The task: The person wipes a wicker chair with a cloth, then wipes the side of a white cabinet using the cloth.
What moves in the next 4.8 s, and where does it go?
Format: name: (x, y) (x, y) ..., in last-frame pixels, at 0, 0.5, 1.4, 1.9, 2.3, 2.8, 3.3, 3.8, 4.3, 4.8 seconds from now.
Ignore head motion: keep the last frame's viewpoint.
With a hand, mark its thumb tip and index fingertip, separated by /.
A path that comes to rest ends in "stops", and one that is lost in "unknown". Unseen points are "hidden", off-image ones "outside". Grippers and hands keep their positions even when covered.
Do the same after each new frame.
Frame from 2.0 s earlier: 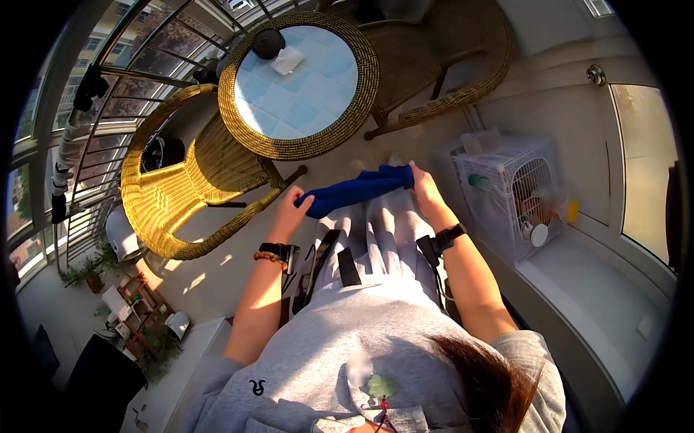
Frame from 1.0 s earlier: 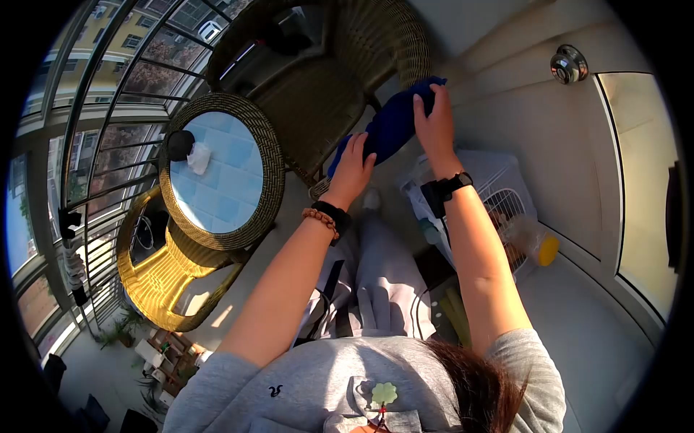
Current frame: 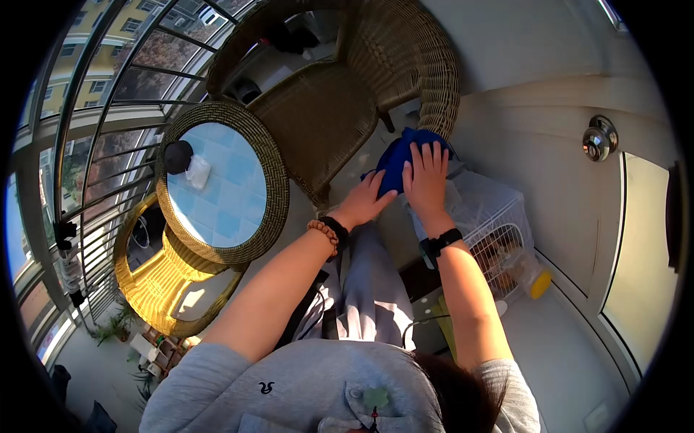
blue cloth: (399, 158) (414, 105) (377, 16) (352, 31) (382, 98) (383, 60) (279, 35) (229, 56) (279, 15) (252, 42)
left hand: (394, 194)/(379, 170) (421, 158)/(407, 144) (381, 32)/(361, 39) (366, 49)/(351, 52) (388, 107)/(391, 106) (386, 74)/(373, 66) (276, 50)/(268, 52) (214, 54)/(209, 47) (248, 32)/(241, 8) (227, 54)/(225, 45)
right hand: (408, 165)/(416, 141) (423, 73)/(422, 42) (411, 21)/outside (362, 28)/(354, 10) (398, 100)/(395, 93) (401, 39)/(398, 30) (267, 1)/outside (235, 43)/(218, 34) outside (289, 37)/(278, 25)

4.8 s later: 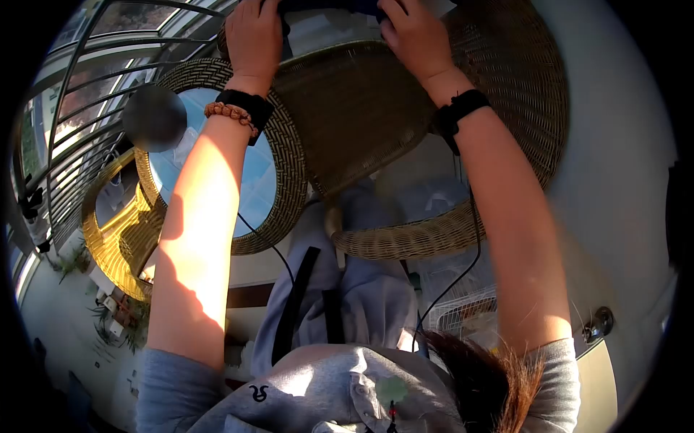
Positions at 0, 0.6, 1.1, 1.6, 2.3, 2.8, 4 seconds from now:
blue cloth: (331, 5) (367, 82) (364, 76) (357, 107) (339, 127) (336, 135) (337, 288)
left hand: (279, 9)/outside (352, 123)/(359, 98) (340, 70)/(332, 47) (347, 124)/(325, 107) (336, 166)/(330, 142) (333, 174)/(333, 151) (295, 306)/(298, 300)
right hand: (392, 26)/outside (376, 91)/(376, 73) (385, 58)/(364, 43) (368, 80)/(362, 70) (315, 104)/(301, 78) (316, 107)/(303, 86) (383, 302)/(392, 302)

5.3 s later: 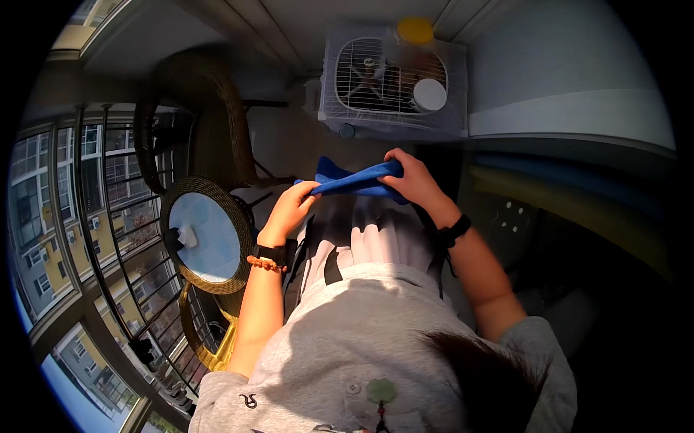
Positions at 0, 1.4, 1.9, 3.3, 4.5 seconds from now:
blue cloth: (356, 181) (494, 167) (490, 161) (509, 136) (491, 150)
left hand: (318, 198)/(320, 187) (486, 129)/(479, 121) (486, 132)/(479, 120) (510, 139)/(505, 111) (480, 121)/(470, 115)
right hand: (382, 178)/(388, 161) (511, 187)/(513, 180) (502, 186)/(504, 179) (530, 164)/(527, 155) (506, 161)/(506, 158)

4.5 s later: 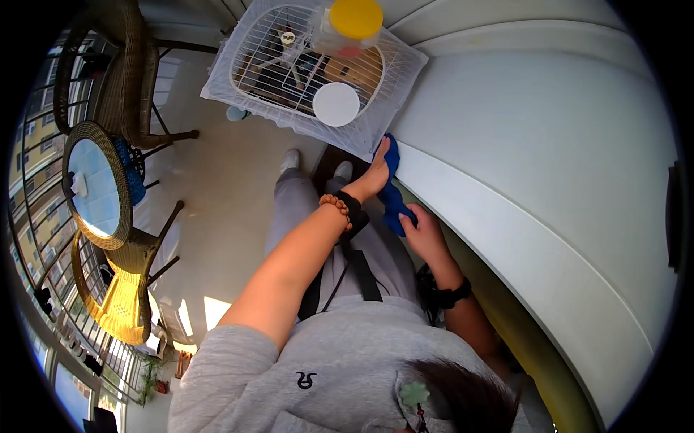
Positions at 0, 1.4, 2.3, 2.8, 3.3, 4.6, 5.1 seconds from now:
blue cloth: (391, 191) (544, 357) (537, 404) (551, 361) (521, 348) (560, 355) (577, 363)
left hand: (393, 152)/(388, 138) (550, 349)/(597, 326) (565, 345)/(613, 314) (549, 329)/(607, 318) (505, 317)/(550, 298) (543, 355)/(562, 381) (551, 361)/(565, 380)
right hand: (401, 214)/(405, 207) (508, 367)/(523, 389) (550, 419)/(560, 432) (539, 373)/(555, 389) (523, 359)/(536, 372) (569, 345)/(573, 347) (593, 352)/(596, 354)

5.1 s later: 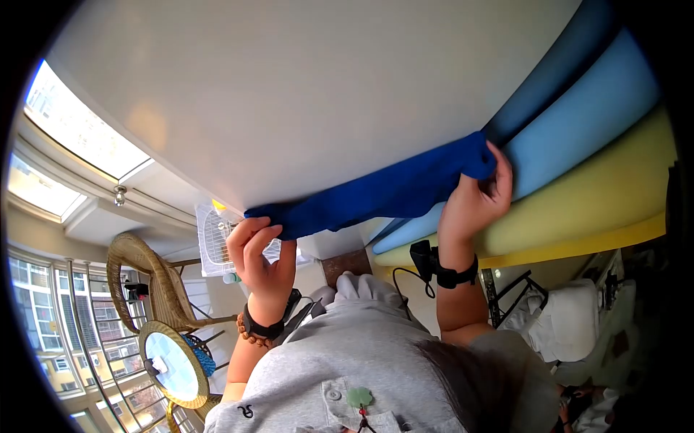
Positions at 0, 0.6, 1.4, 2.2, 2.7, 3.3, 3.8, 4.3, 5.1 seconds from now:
blue cloth: (374, 195) (414, 169) (418, 140) (413, 139) outside (249, 86) (226, 163) (225, 252) (332, 259)
left hand: (285, 232)/(275, 226) (286, 227)/(280, 215) (238, 203)/(221, 202) (234, 200)/(219, 198) (252, 181)/(196, 134) (227, 182)/(178, 128) (225, 202)/(165, 160) (179, 227)/(137, 150) (269, 289)/(258, 282)
right hand: (471, 148)/(486, 140) (503, 112)/(523, 103) (529, 81)/(555, 75) (532, 63)/(557, 60) unknown

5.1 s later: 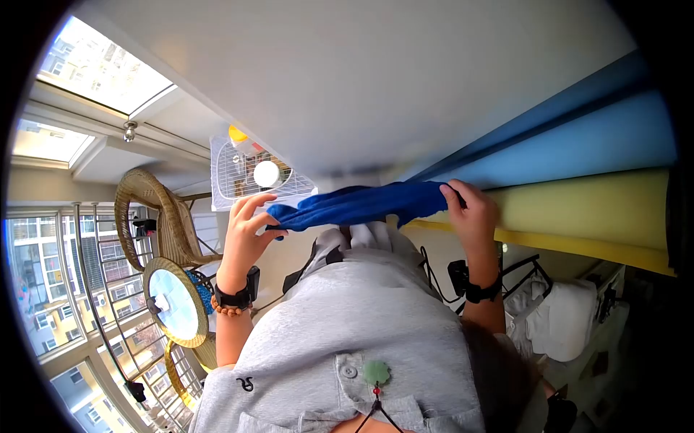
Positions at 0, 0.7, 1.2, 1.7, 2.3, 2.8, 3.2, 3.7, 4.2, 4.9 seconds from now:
blue cloth: (358, 205) (346, 163) (306, 158) (296, 143) (364, 130) (358, 139) (341, 143) (352, 174) (360, 172) (351, 171)
left hand: (282, 231)/(271, 222) (272, 157)/(254, 153) (292, 169)/(273, 165) (298, 179)/(287, 176) (296, 173)/(287, 173) (310, 177)/(300, 168) (284, 155)/(259, 147) (293, 171)/(277, 163) (297, 169)/(275, 158) (291, 163)/(250, 134)
right hand: (445, 184)/(453, 182) (464, 147)/(478, 139) (278, 179)/(246, 163) (270, 176)/(242, 164) (331, 167)/(333, 135) (335, 158)/(336, 141) (313, 144)/(286, 104) (358, 150)/(346, 130) (391, 149)/(420, 123) (376, 125)/(423, 90)

